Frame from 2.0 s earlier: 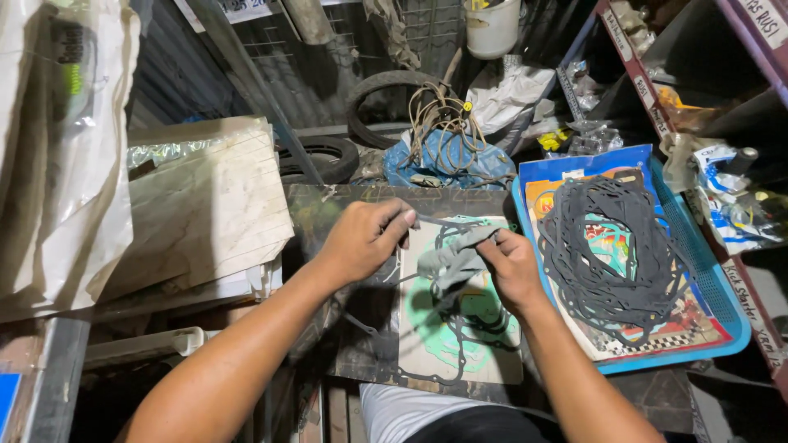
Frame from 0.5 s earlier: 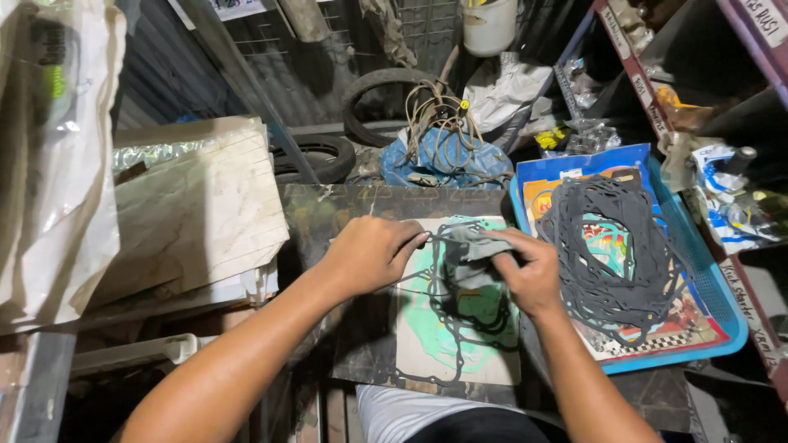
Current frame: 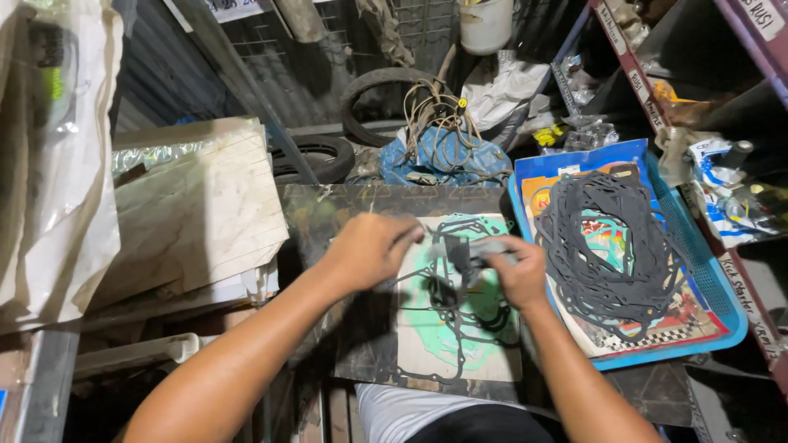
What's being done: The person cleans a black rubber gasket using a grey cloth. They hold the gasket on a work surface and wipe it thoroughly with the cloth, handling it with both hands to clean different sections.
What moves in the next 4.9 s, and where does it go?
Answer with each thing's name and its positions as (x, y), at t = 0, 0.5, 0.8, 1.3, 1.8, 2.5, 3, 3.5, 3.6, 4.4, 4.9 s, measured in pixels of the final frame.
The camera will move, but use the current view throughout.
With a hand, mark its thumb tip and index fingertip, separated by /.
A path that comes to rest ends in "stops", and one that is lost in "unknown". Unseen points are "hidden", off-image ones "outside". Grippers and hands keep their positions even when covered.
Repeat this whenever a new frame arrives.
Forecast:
grey cloth: (480, 256) (460, 283) (454, 292) (475, 286) (468, 280) (460, 283) (480, 263) (502, 240) (464, 273) (488, 226) (480, 254)
black rubber gasket: (441, 278) (450, 291) (450, 291) (438, 286) (446, 283) (443, 284) (443, 276) (446, 273) (441, 276) (434, 260) (431, 264)
left hand: (416, 236)/(413, 241) (419, 240)/(421, 213) (431, 255)/(426, 256) (424, 241)/(418, 253) (432, 243)/(418, 258) (434, 242)/(423, 259) (430, 238)/(428, 250) (435, 246)/(435, 246) (433, 242)/(432, 240) (408, 211)/(411, 218) (406, 205)/(408, 213)
right hand: (483, 255)/(479, 247) (470, 259)/(463, 251) (449, 261)/(443, 254) (465, 253)/(460, 243) (458, 251)/(472, 255) (458, 250)/(472, 257) (490, 233)/(500, 241) (528, 208)/(505, 208) (471, 242)/(471, 246) (505, 230)/(502, 233) (502, 243)/(482, 220)

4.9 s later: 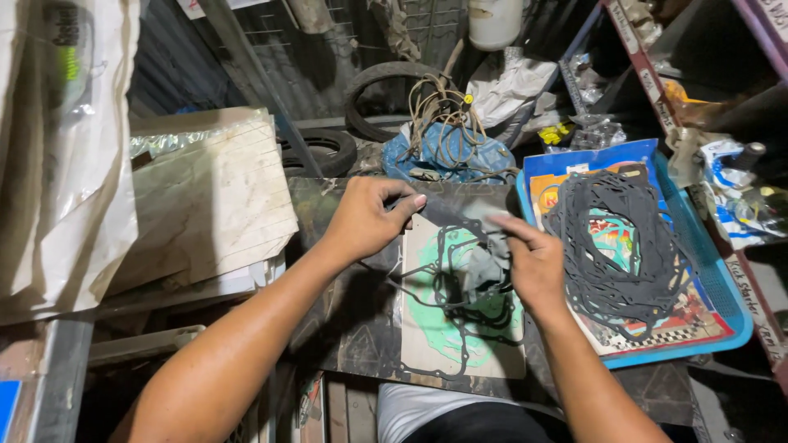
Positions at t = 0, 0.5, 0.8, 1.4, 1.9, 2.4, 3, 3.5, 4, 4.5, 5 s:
grey cloth: (486, 252) (448, 272) (502, 215) (481, 235) (448, 247) (495, 232) (467, 255) (517, 243) (473, 263) (478, 267) (479, 289)
black rubber gasket: (438, 261) (448, 276) (451, 266) (449, 268) (447, 270) (448, 262) (449, 278) (416, 256) (442, 273) (445, 280) (425, 272)
left hand: (416, 201)/(417, 209) (422, 267)/(438, 245) (417, 256)/(419, 239) (408, 241)/(417, 232) (414, 253)/(423, 244) (421, 230)/(419, 227) (443, 253)/(438, 243) (411, 223)/(411, 223) (439, 253)/(446, 244) (457, 260)/(462, 249) (437, 221)/(443, 223)
right hand: (509, 242)/(489, 219) (457, 259)/(449, 252) (517, 238)/(532, 193) (505, 242)/(493, 235) (460, 253)/(447, 237) (514, 240)/(508, 220) (472, 252)/(467, 245) (535, 237)/(531, 230) (465, 266)/(464, 261) (465, 275)/(466, 267) (482, 287)/(484, 286)

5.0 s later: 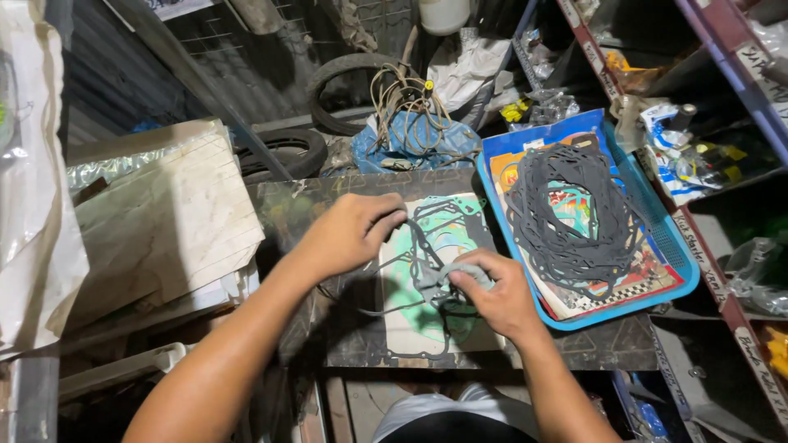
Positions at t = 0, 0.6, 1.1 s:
grey cloth: (448, 278) (455, 264) (487, 255)
black rubber gasket: (392, 268) (422, 271) (428, 269)
left hand: (396, 218)/(404, 218) (416, 254)/(423, 249) (408, 248)/(397, 243)
right hand: (450, 276)/(453, 275) (455, 272)/(453, 260) (493, 256)/(486, 243)

